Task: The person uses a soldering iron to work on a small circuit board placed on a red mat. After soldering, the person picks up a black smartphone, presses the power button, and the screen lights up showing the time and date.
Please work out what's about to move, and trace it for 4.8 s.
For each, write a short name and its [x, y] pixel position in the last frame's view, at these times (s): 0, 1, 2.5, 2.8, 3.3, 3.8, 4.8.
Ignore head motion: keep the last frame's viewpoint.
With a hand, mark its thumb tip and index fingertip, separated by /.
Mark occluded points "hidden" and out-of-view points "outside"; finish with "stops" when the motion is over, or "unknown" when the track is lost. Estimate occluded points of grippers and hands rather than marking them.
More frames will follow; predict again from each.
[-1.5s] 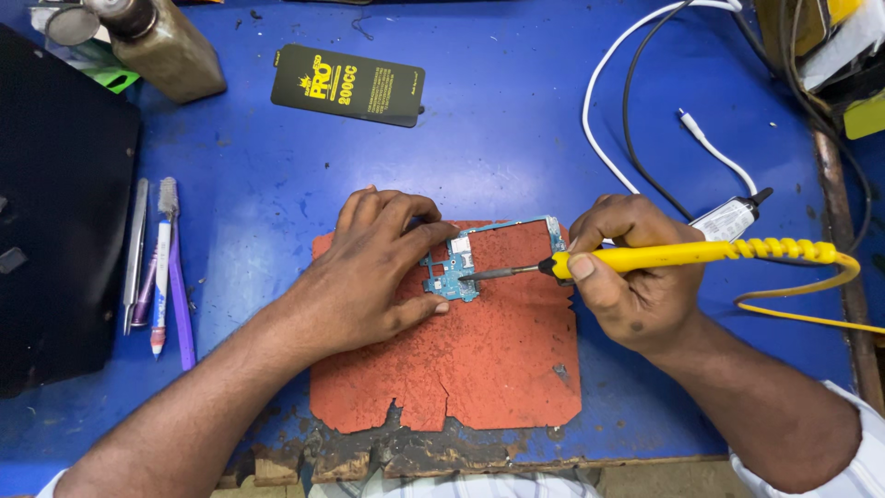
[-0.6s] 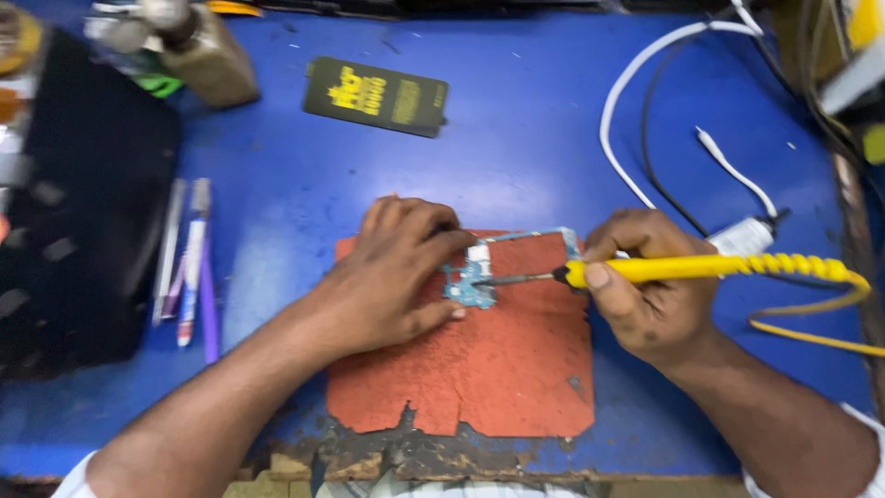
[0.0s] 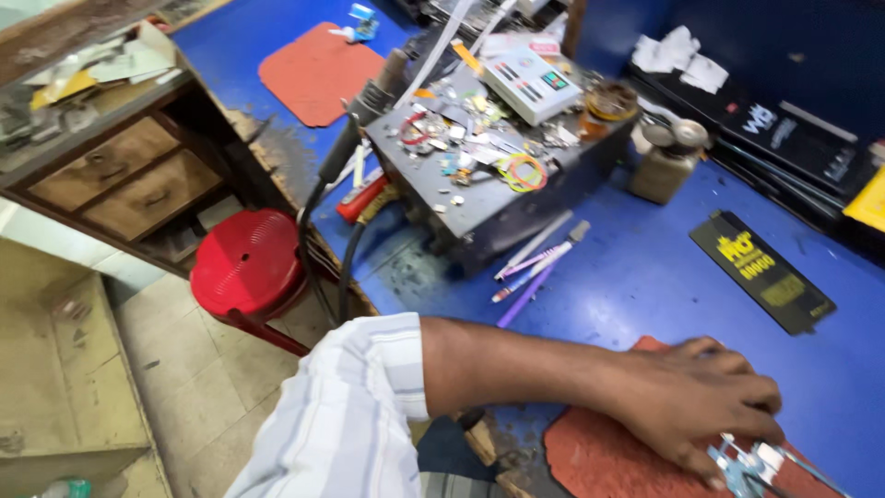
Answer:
yellow soldering iron: hidden [776, 484] hidden hidden hidden hidden outside
left hand: [708, 490]/[778, 446] [705, 489]/[772, 443] [710, 477]/[771, 445] [705, 472]/[769, 443] [705, 471]/[769, 441] [715, 462]/[777, 442] [703, 486]/[766, 444]
right hand: [566, 371]/[572, 371] [465, 336]/[472, 338] [447, 335]/[454, 340] [454, 334]/[461, 339] [453, 336]/[460, 342] [446, 338]/[454, 345] [672, 387]/[675, 400]

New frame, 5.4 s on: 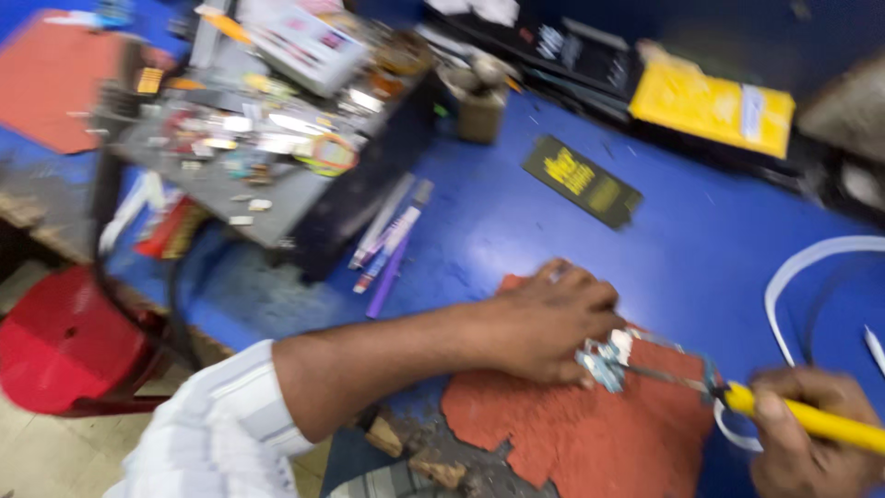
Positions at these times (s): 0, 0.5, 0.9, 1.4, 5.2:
left hand: [583, 390]/[620, 330] [568, 388]/[613, 320] [568, 389]/[611, 320] [568, 385]/[616, 325] [17, 280]/outside
right hand: [765, 389]/[767, 396] [757, 397]/[767, 403] [759, 399]/[770, 401] [760, 394]/[771, 398] [711, 285]/[736, 251]

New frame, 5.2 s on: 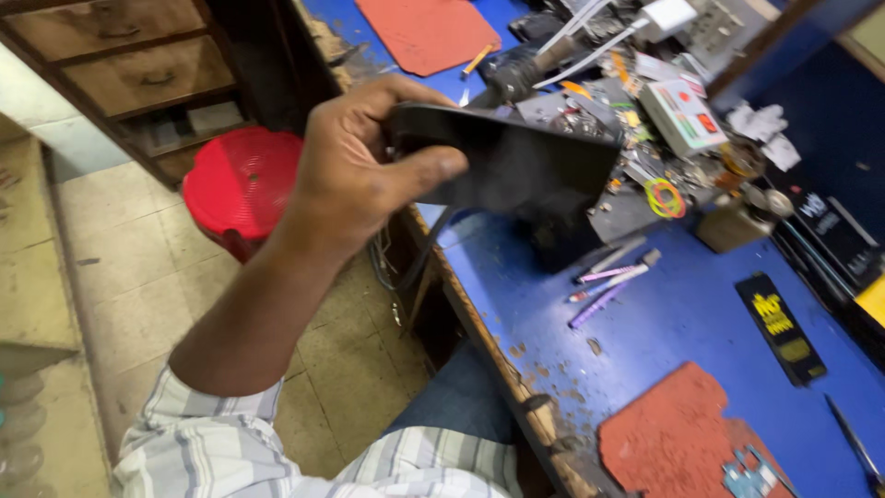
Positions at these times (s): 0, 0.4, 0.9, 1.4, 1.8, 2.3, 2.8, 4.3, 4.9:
black smartphone: [505, 163] [766, 406] [812, 440] [793, 439] [783, 432] [776, 430] [789, 438] [786, 437] [750, 429]
left hand: [461, 160]/[450, 120] [814, 391]/[811, 364] [770, 414]/[798, 401] [752, 406]/[776, 402] [737, 391]/[747, 394] [734, 392]/[751, 397] [745, 395]/[765, 397] [756, 407]/[799, 377] [733, 379]/[763, 368]
right hand: [814, 473]/[853, 459] [683, 484]/[843, 455] [739, 457]/[875, 458] [727, 458]/[865, 457] [732, 457]/[883, 467] [730, 460]/[867, 449] [725, 452]/outside [717, 456]/[825, 441] [717, 459]/[796, 442]

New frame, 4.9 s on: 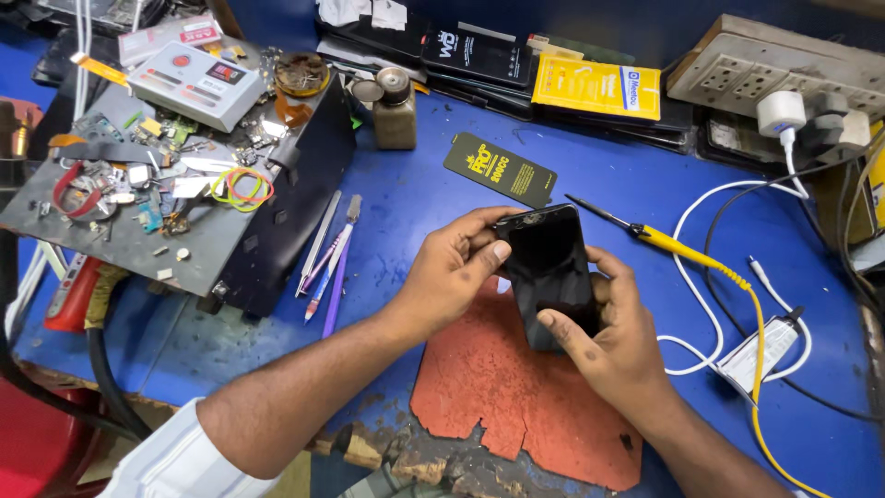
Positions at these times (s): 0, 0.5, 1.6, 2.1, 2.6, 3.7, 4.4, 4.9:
black smartphone: [549, 274] [549, 279] [560, 290] [541, 285] [543, 284] [542, 287] [529, 285] [517, 282]
left hand: [507, 249]/[522, 218] [508, 245]/[519, 220] [506, 235]/[511, 219] [497, 234]/[504, 204] [496, 232]/[502, 202] [498, 231]/[492, 225] [486, 234]/[480, 220] [474, 234]/[468, 223]
right hand: [548, 317]/[585, 252] [548, 318]/[581, 260] [571, 306]/[548, 263] [590, 293]/[544, 254] [599, 285]/[544, 250] [548, 320]/[545, 275] [533, 327]/[538, 278] [522, 329]/[527, 274]

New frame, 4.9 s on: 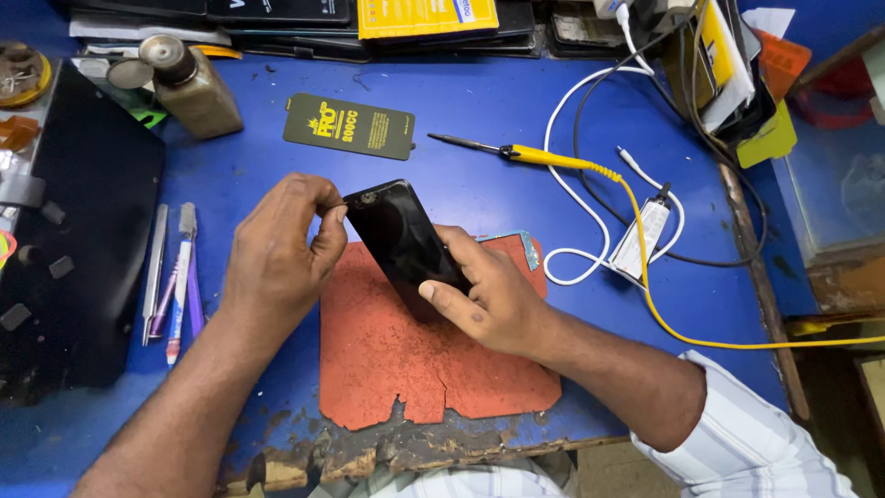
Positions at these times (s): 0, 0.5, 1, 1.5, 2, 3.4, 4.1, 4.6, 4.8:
black smartphone: [407, 246] [421, 254] [437, 245] [433, 249] [434, 250] [443, 240] [449, 219] [444, 209] [439, 202]
strip of clear plastic film: hidden hidden hidden hidden hidden hidden [417, 224] [440, 252] [444, 253]
left hand: [342, 210]/[328, 202] [347, 217]/[336, 204] [368, 208]/[360, 190] [369, 210]/[362, 199] [374, 210]/[369, 202] [387, 211]/[369, 208] [413, 240]/[401, 232] [425, 261]/[414, 255] [431, 270]/[419, 263]
right hand: [429, 291]/[419, 232] [439, 288]/[424, 240] [454, 277]/[443, 227] [450, 280]/[438, 229] [450, 281]/[439, 229] [457, 269]/[458, 225] [462, 251]/[462, 208] [468, 240]/[462, 203] [482, 230]/[466, 190]

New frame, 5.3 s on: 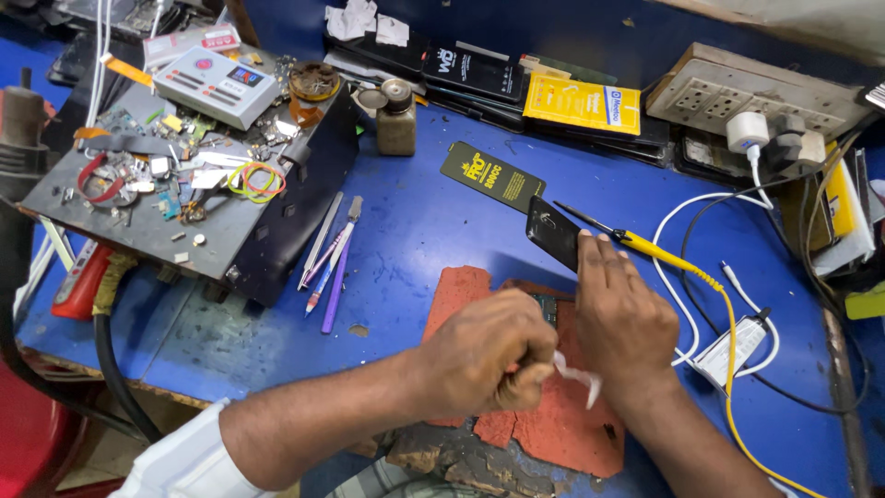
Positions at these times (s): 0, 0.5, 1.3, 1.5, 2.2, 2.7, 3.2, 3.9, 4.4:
black smartphone: [560, 238] [602, 247] [575, 255] [635, 225] [667, 217] [650, 225] [631, 234] [635, 238] [589, 248]
strip of clear plastic film: [581, 378] [455, 184] hidden hidden hidden hidden hidden hidden hidden
left hand: [551, 363]/[536, 351] [447, 190]/[446, 188] [495, 244]/[538, 165] [519, 284]/[535, 257] [563, 328]/[610, 281] [576, 316]/[626, 270] [498, 186]/[482, 109] [509, 199]/[504, 130] [559, 311]/[587, 195]
right hand: [594, 267]/[591, 233] [596, 272]/[592, 231] [627, 264]/[547, 241] [681, 248]/[607, 209] [701, 257]/[648, 195] [703, 205]/[642, 173] [635, 170]/[607, 168] [645, 205]/[608, 183] [635, 283]/[572, 230]

